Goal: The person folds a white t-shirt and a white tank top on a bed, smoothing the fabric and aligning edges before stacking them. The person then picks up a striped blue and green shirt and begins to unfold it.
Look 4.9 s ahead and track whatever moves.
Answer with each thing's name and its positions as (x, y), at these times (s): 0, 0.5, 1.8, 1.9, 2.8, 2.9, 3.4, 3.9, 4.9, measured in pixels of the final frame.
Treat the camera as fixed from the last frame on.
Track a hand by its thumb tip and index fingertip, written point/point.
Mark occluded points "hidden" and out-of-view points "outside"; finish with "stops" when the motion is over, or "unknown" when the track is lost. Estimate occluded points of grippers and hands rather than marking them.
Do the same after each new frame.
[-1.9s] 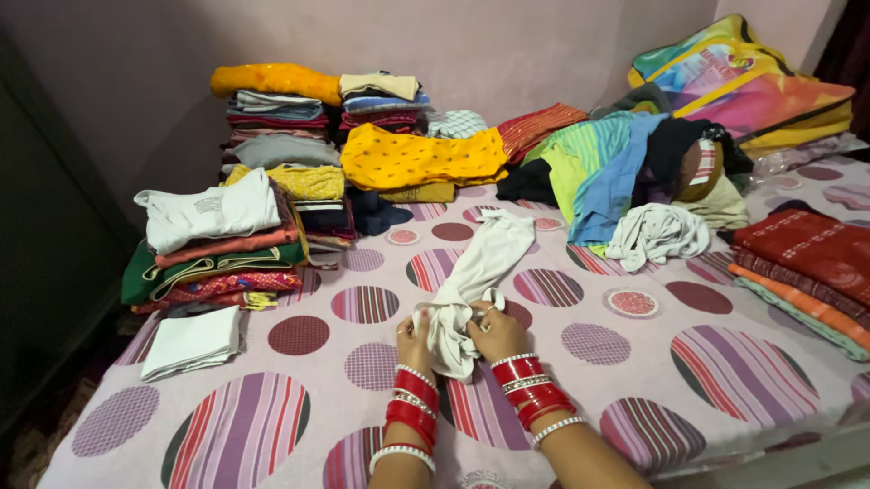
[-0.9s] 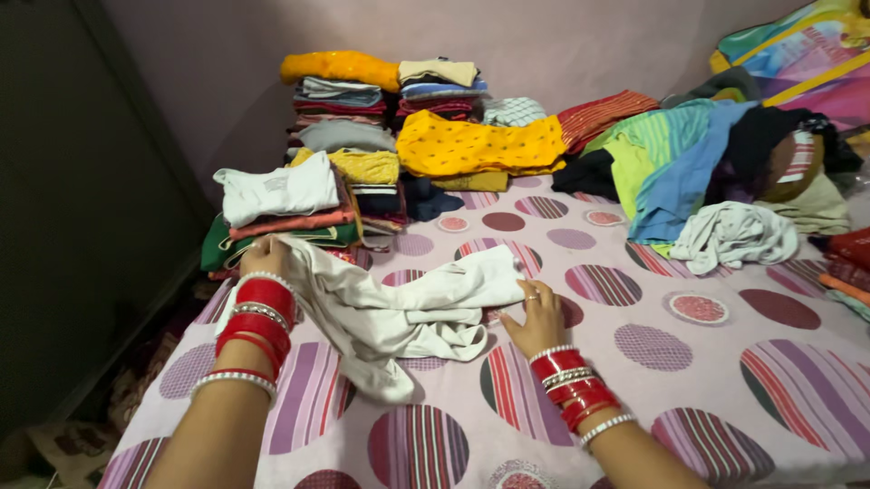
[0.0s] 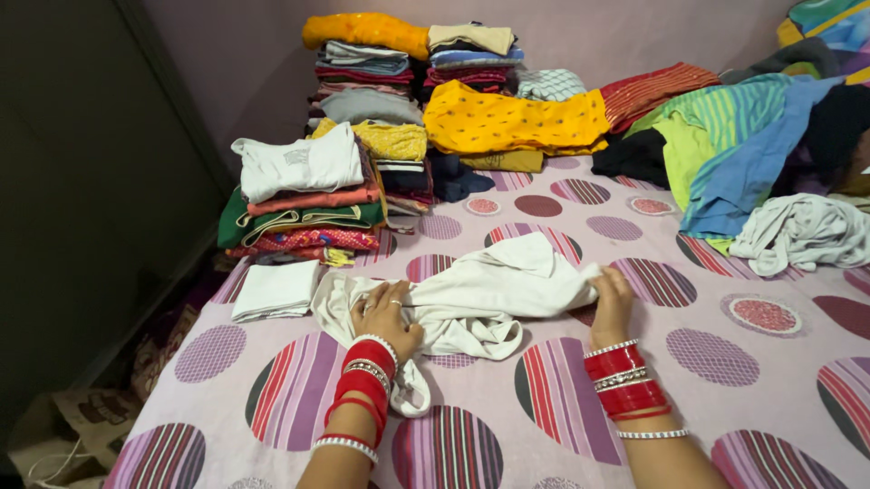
white tank top: (455, 299) (463, 291) (559, 259) (564, 248) (524, 222) (532, 222) (559, 233) (558, 230) (581, 305)
left hand: (415, 328)/(403, 281) (418, 305)/(394, 279) (490, 260)/(461, 227) (441, 275)/(426, 253) (328, 126)/(314, 102) (324, 136)/(310, 117) (353, 125)/(350, 130) (345, 111)/(343, 110) (448, 186)/(444, 173)
right hand: (595, 278)/(593, 268) (608, 260)/(610, 253) (638, 128)/(627, 121) (702, 67)/(687, 65) (792, 30)/(789, 16) (803, 24)/(798, 11) (842, 38)/(843, 32) (840, 46)/(832, 42) (714, 153)/(724, 138)

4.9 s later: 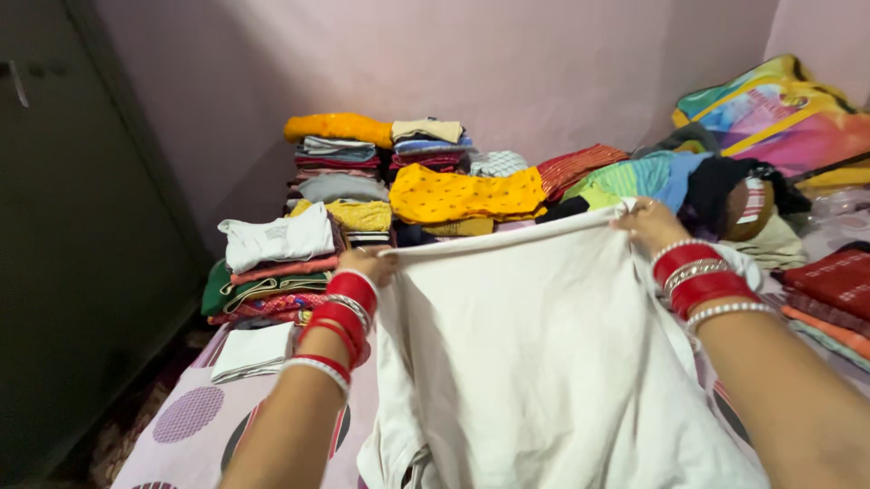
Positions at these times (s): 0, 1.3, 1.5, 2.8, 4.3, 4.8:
white tank top: (523, 356) (533, 382) (551, 406) (542, 376) stops
left hand: (397, 259)/(395, 248) (467, 345)/(441, 326) (462, 361)/(441, 338) (336, 360)/(318, 365) (295, 353)/(299, 338) (451, 321)/(433, 327)
right hand: (610, 218)/(617, 207) (571, 328)/(586, 307) (486, 357)/(502, 327) (438, 361)/(448, 335) stops

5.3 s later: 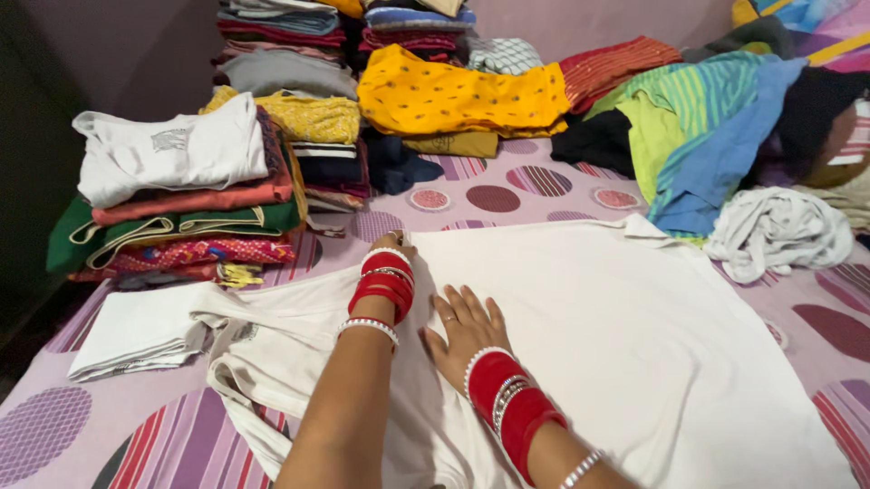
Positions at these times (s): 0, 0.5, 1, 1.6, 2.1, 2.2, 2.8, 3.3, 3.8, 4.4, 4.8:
white tank top: (537, 346) (566, 394) (554, 421) (539, 391) (485, 378) (474, 374) (466, 365) (521, 377) (549, 373) (543, 379) (551, 371)
left hand: (414, 249)/(399, 234) (353, 370)/(334, 378) (171, 410)/(139, 404) (193, 389)/(194, 383) (183, 385)/(183, 384) (186, 383)/(184, 384) (188, 374)/(183, 381) (213, 374)/(185, 369) (191, 392)/(186, 366) (182, 368)/(179, 355) (157, 360)/(182, 349)
right hand: (427, 332)/(438, 294) (422, 331)/(435, 292) (430, 332)/(443, 294) (433, 327)/(442, 290) (248, 321)/(259, 284) (249, 302)/(260, 278) (230, 304)/(218, 260) (441, 353)/(438, 309) (436, 358)/(438, 310) stops

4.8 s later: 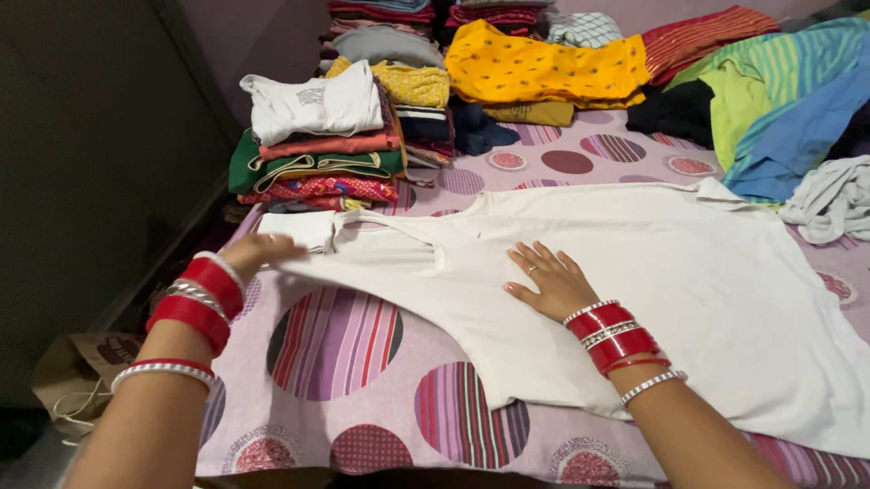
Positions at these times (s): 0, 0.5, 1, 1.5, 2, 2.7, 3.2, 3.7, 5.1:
white tank top: (609, 288) (599, 282) (599, 282) (605, 287) (594, 292) (587, 295) (564, 283) stops
left hand: (299, 259)/(312, 257) (333, 230)/(320, 232) (297, 195)/(290, 204) (323, 217)/(311, 220) (492, 211)/(470, 212) (489, 191)/(470, 187) (520, 219)/(507, 208) (527, 213)/(501, 192) (512, 277)/(495, 250)
right hand: (507, 289)/(512, 251) (504, 288)/(510, 250) (503, 289)/(508, 249) (502, 289)/(508, 250) (497, 285)/(512, 252) (500, 281)/(510, 250) (500, 303)/(499, 270) (677, 202)/(704, 184) (600, 308)/(612, 275)

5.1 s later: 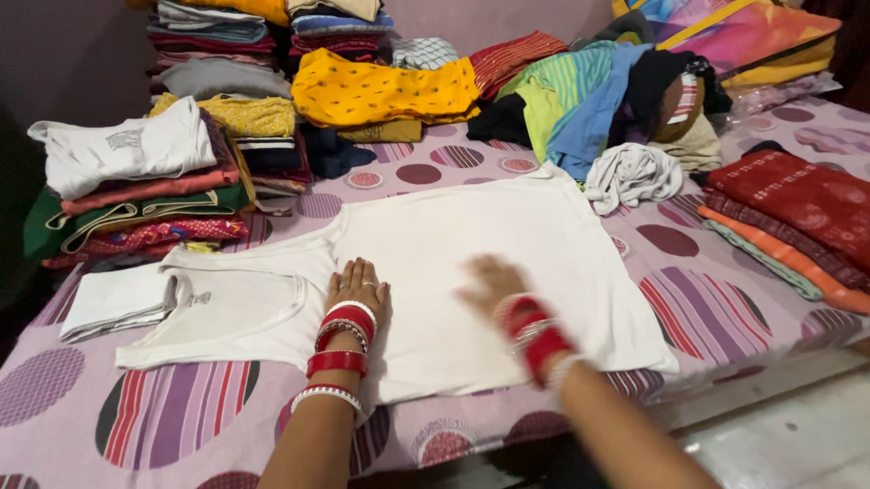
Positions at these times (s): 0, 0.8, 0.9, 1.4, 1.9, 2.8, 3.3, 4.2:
white tank top: (428, 285) (432, 288) (438, 288) (458, 280) (468, 294) (436, 300) (445, 306) (407, 122)
left hand: (384, 283)/(366, 261) (360, 397)/(379, 363) (358, 415)/(382, 377) (172, 323)/(123, 347) (164, 342)/(149, 336) (304, 255)/(275, 247) (278, 268)/(257, 259) (150, 110)/(134, 103)
right hand: (461, 294)/(468, 265) (657, 309)/(678, 295) (661, 319)/(679, 302) (410, 322)/(409, 281) (379, 328)/(388, 288) (565, 223)/(605, 209) (567, 210)/(594, 207) (627, 25)/(626, 35)

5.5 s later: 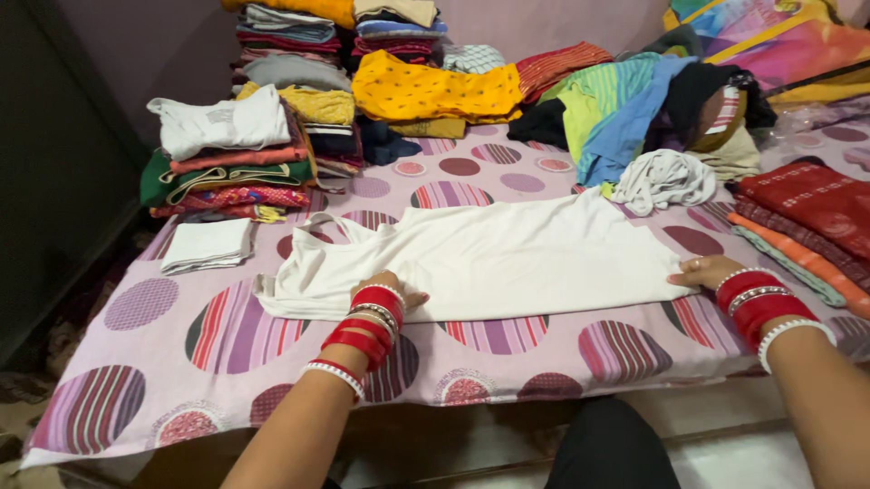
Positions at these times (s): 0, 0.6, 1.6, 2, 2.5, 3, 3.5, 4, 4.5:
white tank top: (476, 265) (485, 269) (492, 249) (483, 267) (483, 272) (477, 271) stops
left hand: (429, 295)/(395, 302) (416, 311)/(394, 293) (446, 301)/(432, 270) (253, 332)/(268, 296) (248, 282)/(256, 275) (220, 315)/(229, 309) (315, 261)/(297, 255) (247, 240)/(249, 253) (310, 229)/(315, 230)
right hand: (662, 279)/(674, 276) (688, 280)/(697, 266) (446, 279)/(448, 252) (386, 280)/(396, 253) stops

